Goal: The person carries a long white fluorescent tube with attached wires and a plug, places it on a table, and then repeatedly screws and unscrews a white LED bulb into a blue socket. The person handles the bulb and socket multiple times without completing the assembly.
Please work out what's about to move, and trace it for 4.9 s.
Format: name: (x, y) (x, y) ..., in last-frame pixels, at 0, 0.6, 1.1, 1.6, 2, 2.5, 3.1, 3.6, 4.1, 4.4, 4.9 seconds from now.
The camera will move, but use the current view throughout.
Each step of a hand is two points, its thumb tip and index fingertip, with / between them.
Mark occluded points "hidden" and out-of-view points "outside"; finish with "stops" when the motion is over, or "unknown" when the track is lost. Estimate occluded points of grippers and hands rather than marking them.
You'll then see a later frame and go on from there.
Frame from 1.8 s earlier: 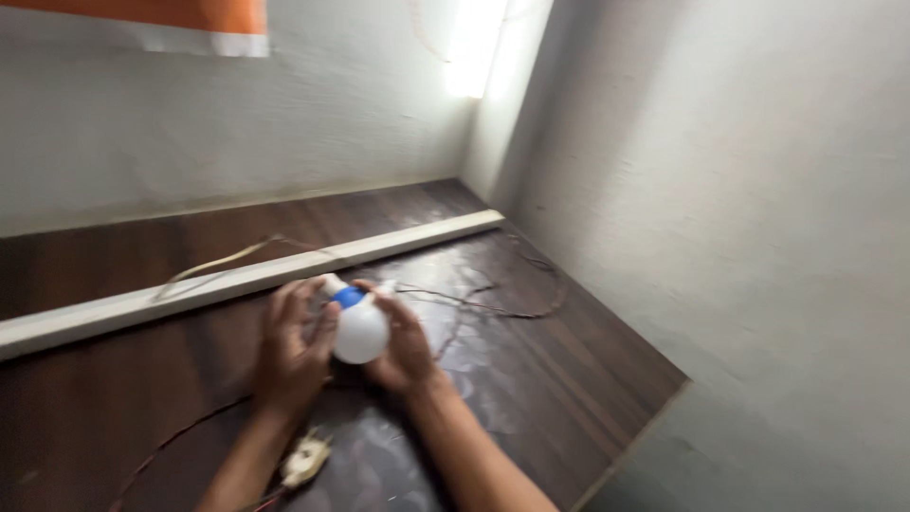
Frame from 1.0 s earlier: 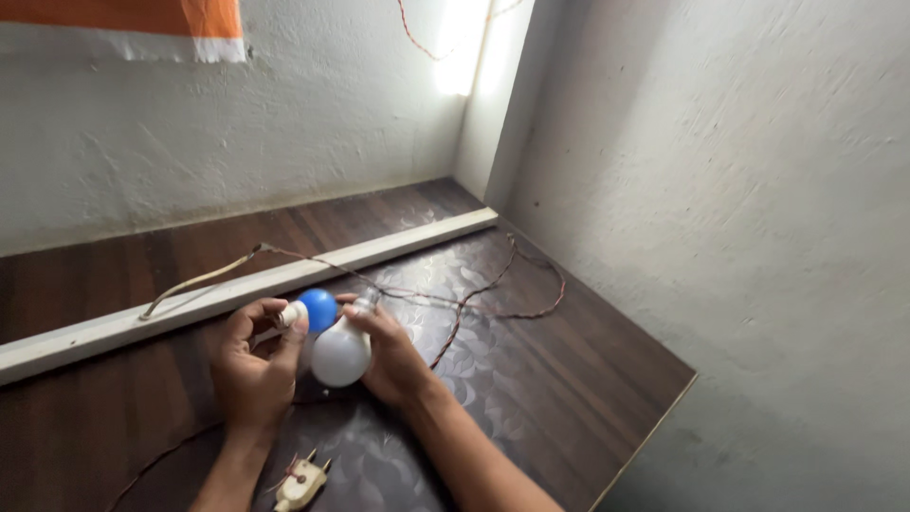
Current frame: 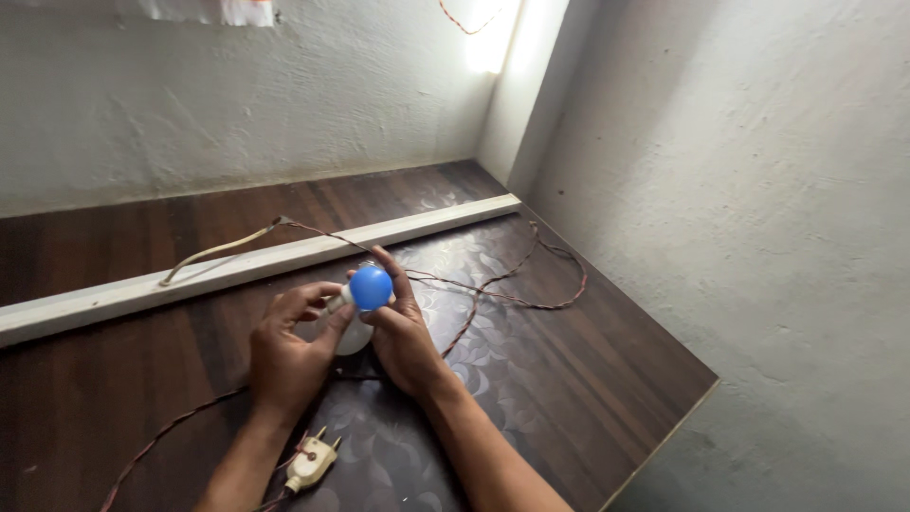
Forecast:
white LED bulb: (353, 330) (324, 304) (322, 296) (342, 297) (336, 304) (331, 303) (312, 299) (317, 295) (360, 304) (363, 290) (363, 294)
small blue bulb with white base: (365, 289) (379, 283) (368, 274) (382, 268) (378, 273) (374, 279) (374, 277) (322, 281) stops
left hand: (352, 303)/(339, 285) (353, 308)/(325, 272) (343, 308)/(316, 266) (355, 320)/(334, 269) (359, 309)/(328, 277) (346, 315)/(321, 279) (335, 306)/(298, 274) (341, 306)/(303, 273) (374, 332)/(358, 277) (385, 322)/(345, 264) (373, 325)/(345, 272)
right hand: (370, 306)/(378, 246) (391, 278)/(376, 263) (382, 285)/(384, 248) (364, 281)/(364, 253) (385, 268)/(364, 253) (368, 281)/(364, 251) (344, 314)/(356, 256) (345, 315)/(367, 256) (373, 281)/(379, 248) (390, 271)/(393, 243) (384, 279)/(386, 254)

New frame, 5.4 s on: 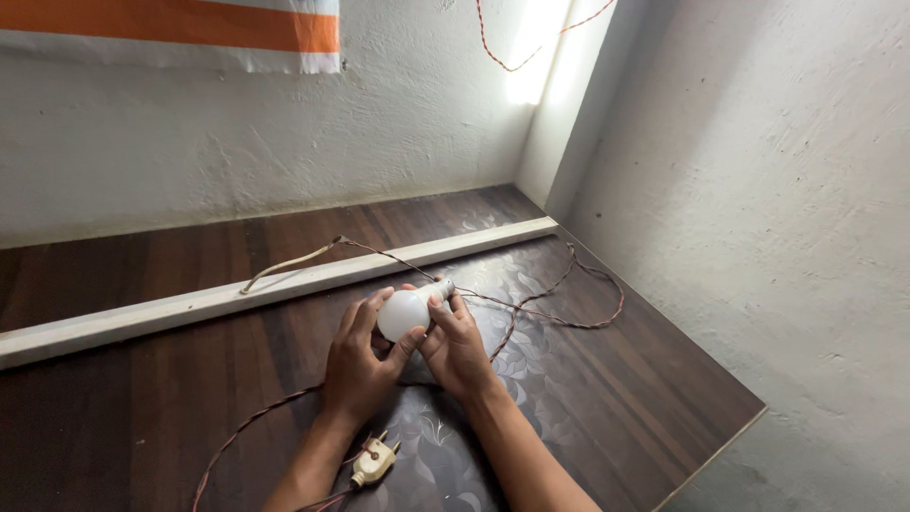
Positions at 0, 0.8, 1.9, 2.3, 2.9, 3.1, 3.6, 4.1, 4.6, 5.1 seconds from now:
white LED bulb: (409, 310) (412, 313) (416, 328) (396, 342) (398, 349) (405, 347) (396, 343) (408, 333) (409, 332) (396, 315)
twisted red wire with cream plug: (270, 407) (270, 407) (171, 421) (170, 389) (126, 369) (135, 341) (232, 277) (243, 287) (235, 338) (235, 338)
left hand: (422, 332)/(390, 291) (422, 339)/(401, 291) (351, 371)/(381, 341) (344, 386)/(354, 368) (302, 364)/(327, 340) (296, 403)/(305, 393) (278, 295)/(297, 279) (256, 284)/(278, 268) (390, 315)/(386, 266) (355, 286)/(361, 282)
right hand: (437, 300)/(431, 287) (434, 305)/(422, 287) (413, 294)/(414, 289) (367, 309)/(360, 288) (364, 336)/(370, 284) (372, 334)/(374, 287) (365, 333)/(368, 288) (384, 304)/(398, 270) (406, 296)/(398, 285) (392, 305)/(401, 265)

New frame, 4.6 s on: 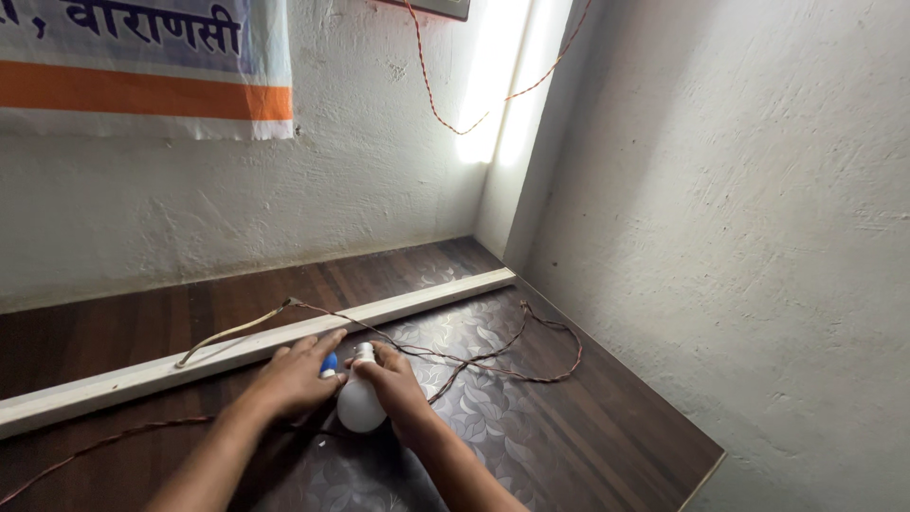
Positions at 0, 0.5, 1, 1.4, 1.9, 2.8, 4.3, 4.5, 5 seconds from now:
white LED bulb: (361, 398) (345, 381) (343, 378) (335, 371) (338, 362) (322, 367) (318, 372) (308, 362) (253, 356)
small blue bulb with white base: (328, 366) (304, 363) (296, 367) (280, 375) (280, 380) (290, 404) (290, 404) (290, 404) (301, 380)
left hand: (343, 379)/(340, 327) (302, 352)/(310, 347) (320, 377)/(288, 352) (303, 385)/(270, 361) (275, 398)/(274, 351) (338, 391)/(305, 336) (335, 389)/(305, 344) (322, 384)/(283, 346) (279, 359)/(231, 345)
right hand: (357, 360)/(350, 348) (339, 373)/(350, 329) (343, 380)/(349, 345) (342, 386)/(352, 354) (353, 379)/(370, 363) (365, 366)/(364, 345) (372, 359)/(365, 344) (346, 374)/(354, 336) (292, 402)/(309, 361)

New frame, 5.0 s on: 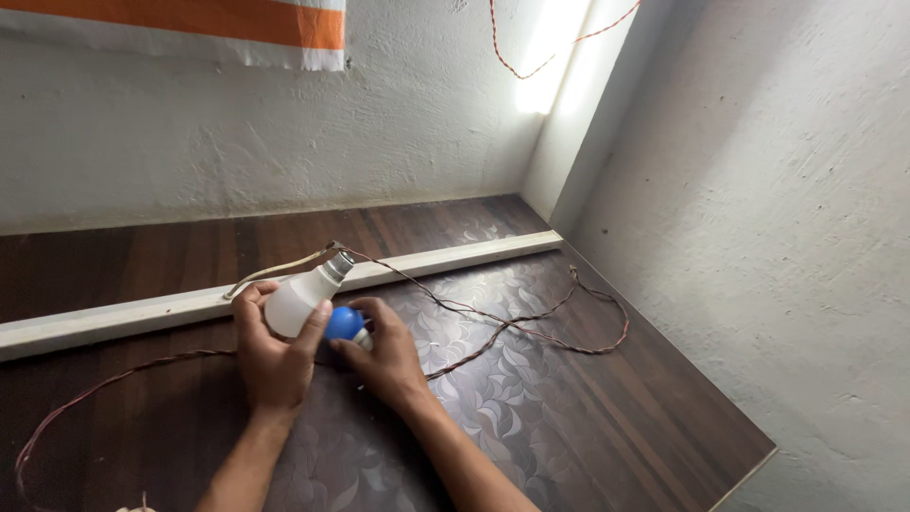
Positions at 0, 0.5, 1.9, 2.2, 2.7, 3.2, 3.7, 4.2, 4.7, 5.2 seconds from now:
white LED bulb: (303, 297) (331, 302) (317, 311) (312, 296) (317, 304) (330, 295) stops
small blue bulb with white base: (347, 326) (383, 296) (392, 301) (393, 301) (391, 304) (385, 301) (378, 303) (377, 304) (380, 305) (379, 297)
left hand: (325, 302)/(278, 283) (338, 307)/(316, 294) (296, 301)/(277, 287) (306, 302)/(279, 322) (325, 322)/(304, 328) (375, 337)/(362, 299) (358, 319)/(357, 307) (363, 321)/(355, 299) (379, 328)/(369, 296) (374, 324)/(369, 307)
right hand: (334, 345)/(351, 307) (398, 298)/(392, 271) (382, 320)/(396, 280) (382, 312)/(383, 307) (414, 295)/(386, 300) (406, 299)/(394, 282) (392, 308)/(384, 280) (377, 313)/(377, 282) (388, 307)/(385, 275) (390, 309)/(387, 279)

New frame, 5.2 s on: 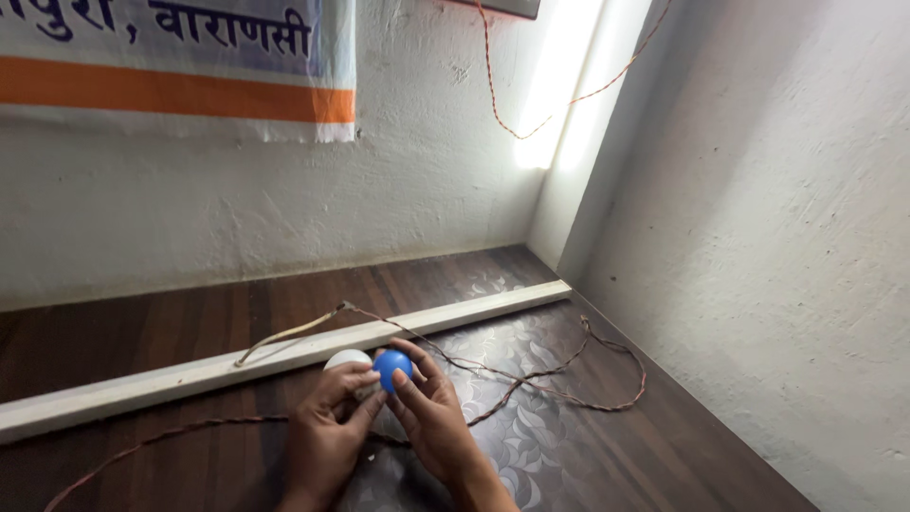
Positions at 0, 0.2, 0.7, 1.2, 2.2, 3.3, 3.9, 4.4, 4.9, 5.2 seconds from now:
white LED bulb: (346, 364) (346, 364) (346, 364) (355, 388) (377, 366) (465, 364) (455, 360) (434, 366) (417, 376) (413, 369)
small blue bulb with white base: (388, 373) (389, 374) (371, 383) (410, 377) (390, 391) (401, 397) stops
left hand: (383, 392)/(379, 373) (395, 402)/(379, 358) (380, 403)/(366, 373) (378, 402)/(355, 364) (328, 369)/(336, 364) (425, 417)/(425, 381) (406, 402)/(394, 368) (398, 398)/(390, 363) (403, 397)/(383, 355) (401, 394)/(384, 356)
right hand: (400, 376)/(396, 343) (396, 375)/(389, 345) (372, 394)/(373, 355) (408, 371)/(407, 345) (379, 399)/(399, 364) (447, 352)/(439, 327) (437, 353)/(437, 327) (444, 353)/(432, 326) (422, 362)/(418, 328) (417, 362)/(420, 324)

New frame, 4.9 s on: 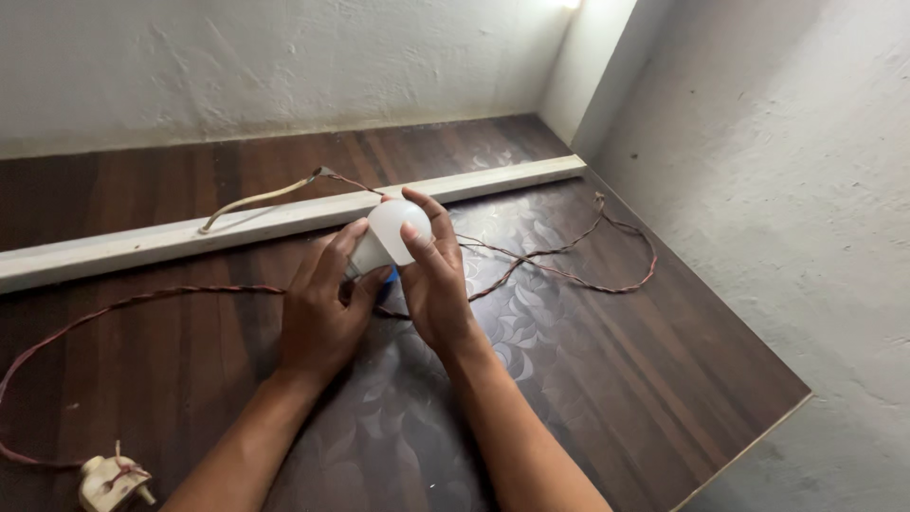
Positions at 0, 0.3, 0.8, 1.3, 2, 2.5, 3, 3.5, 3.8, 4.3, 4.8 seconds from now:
white LED bulb: (390, 238) (387, 236) (375, 224) (375, 225) (374, 225) (375, 224) (373, 230) (378, 232) (380, 232) (381, 232) (394, 237)
left hand: (386, 270)/(362, 222) (385, 267)/(363, 223) (378, 259)/(345, 208) (373, 260)/(348, 209) (373, 259)/(339, 209) (371, 255)/(342, 212) (379, 261)/(342, 211) (378, 261)/(343, 211) (374, 265)/(348, 213) (380, 262)/(345, 210) (385, 267)/(364, 225)
right hand: (408, 232)/(405, 194) (402, 231)/(407, 190) (386, 235)/(405, 182) (379, 239)/(402, 186) (384, 237)/(403, 185) (381, 242)/(401, 186) (374, 246)/(396, 192) (384, 246)/(403, 190) (374, 245)/(398, 191) (375, 248)/(402, 193) (390, 247)/(410, 194)

